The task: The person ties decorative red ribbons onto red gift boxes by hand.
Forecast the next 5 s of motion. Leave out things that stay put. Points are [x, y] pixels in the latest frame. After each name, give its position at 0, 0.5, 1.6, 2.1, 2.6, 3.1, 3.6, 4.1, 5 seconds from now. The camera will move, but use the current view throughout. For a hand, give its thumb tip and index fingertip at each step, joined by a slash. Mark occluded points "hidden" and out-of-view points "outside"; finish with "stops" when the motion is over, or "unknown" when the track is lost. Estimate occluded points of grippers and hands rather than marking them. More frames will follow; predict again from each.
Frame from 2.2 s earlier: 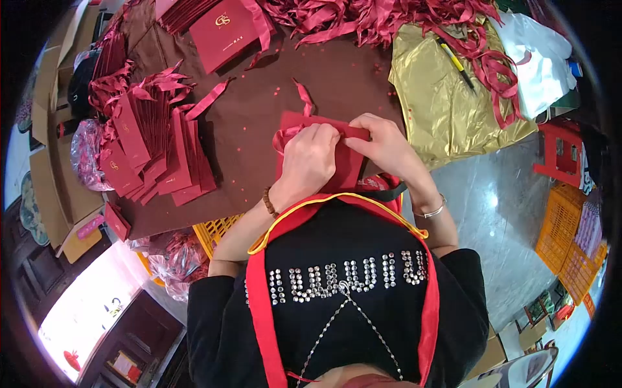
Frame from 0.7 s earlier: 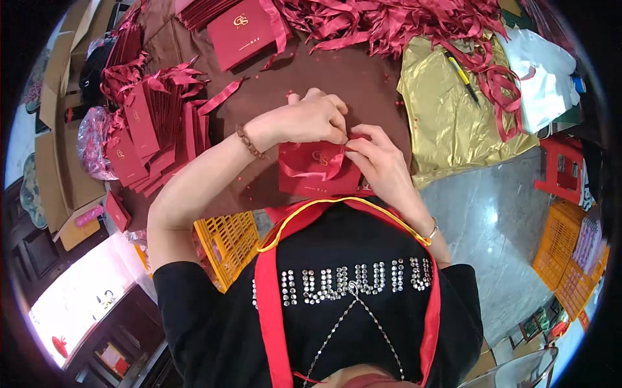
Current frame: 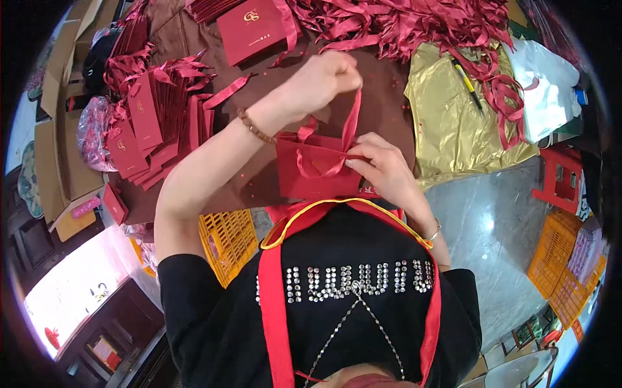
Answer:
red paper gift bag with gold logo: [319, 167] [329, 154] [344, 141] [351, 141] [345, 144] [340, 153] [340, 155] stops
red satin ribbon: [344, 145] [355, 132] [343, 80] [354, 83] [350, 84] [353, 94] [352, 97] stops
red satin ribbon: [350, 43] [350, 43] [350, 43] [355, 41] [215, 73] [298, 90] stops
left hand: [357, 83]/[353, 87] [320, 53]/[320, 48] [310, 127]/[304, 106] [329, 49]/[323, 45] [167, 129]/[158, 97] [324, 139]/[324, 133] [319, 139]/[319, 136] stops
right hand: [352, 163]/[351, 154] [364, 150]/[364, 144] [352, 118]/[352, 102] [358, 124]/[359, 109] [354, 122]/[354, 106] [351, 129]/[351, 117] [351, 131]/[348, 121] [349, 133]/[344, 123] [347, 142]/[342, 127]

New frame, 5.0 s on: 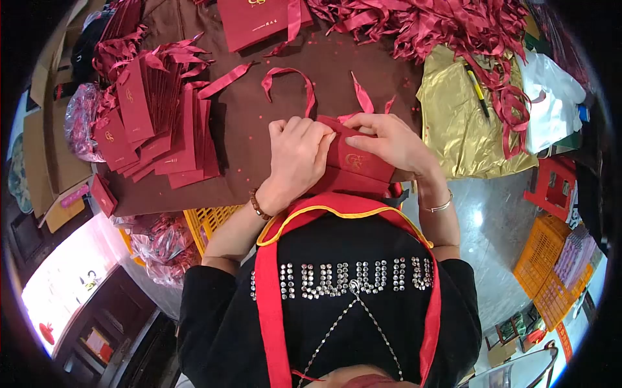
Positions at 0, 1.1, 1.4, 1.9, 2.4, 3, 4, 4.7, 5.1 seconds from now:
red paper gift bag with gold logo: [350, 160] [343, 166] [339, 169] [337, 162] [336, 169] [341, 159] stops
red satin ribbon: [363, 98] [362, 104] [356, 108] [354, 112] [352, 114] [361, 103] [340, 104] [371, 108] [375, 110]
red satin ribbon: [308, 89] [293, 79] [287, 81] [285, 83] [324, 113] [321, 138] [268, 162] [350, 137] [352, 126]
left hand: [330, 136]/[326, 137] [326, 113]/[325, 114] [328, 139]/[329, 135] [328, 140]/[336, 137] [323, 87]/[322, 86] [303, 136]/[306, 106] [235, 198]/[241, 184] [345, 147]/[342, 140] [349, 143]/[347, 139]
right hand: [355, 143]/[349, 125] [350, 146]/[347, 130] [344, 149]/[343, 136] [343, 154]/[336, 137] [343, 155]/[334, 139] [346, 139]/[341, 123] [346, 140]/[347, 115] [372, 155]/[376, 131] [383, 148]/[385, 136]

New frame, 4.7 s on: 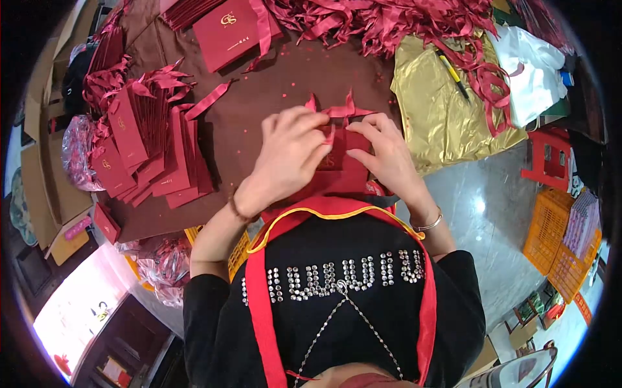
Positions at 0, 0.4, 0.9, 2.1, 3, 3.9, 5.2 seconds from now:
red paper gift bag with gold logo: [330, 163] [330, 162] [327, 160] [330, 160] [330, 160] [321, 170] [313, 168]
red satin ribbon: [346, 107] [351, 108] [349, 108] [353, 110] [349, 111] [347, 111] [334, 130]
red satin ribbon: [327, 136] [330, 127] [292, 146] [292, 146] [285, 146] [309, 170] [346, 104]
left hand: [324, 147]/[321, 140] [330, 143]/[328, 140] [331, 154]/[334, 138] [340, 148]/[338, 145] [341, 148]/[338, 148] [338, 130]/[332, 127] [355, 35]/[357, 43]
right hand: [354, 152]/[354, 128] [364, 144]/[365, 132] [358, 138]/[358, 135] [355, 147]/[355, 142] [356, 150]/[355, 142] [351, 153]/[353, 144] [347, 159]/[346, 150]

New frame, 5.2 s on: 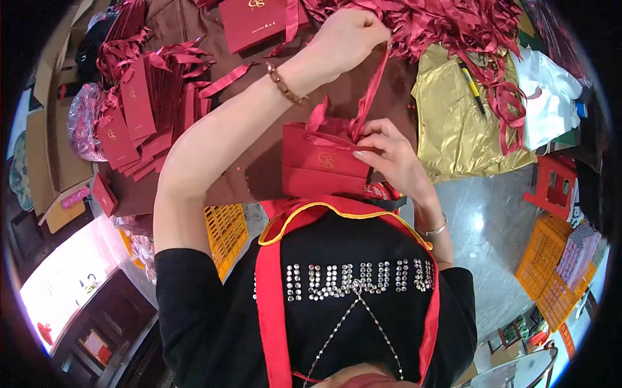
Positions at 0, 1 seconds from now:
red paper gift bag with gold logo: [326, 162] [325, 127]
red satin ribbon: [352, 126] [331, 72]
red satin ribbon: [367, 102] [345, 98]
left hand: [386, 35]/[386, 43] [298, 128]/[301, 98]
right hand: [361, 157]/[361, 148] [362, 112]/[376, 78]

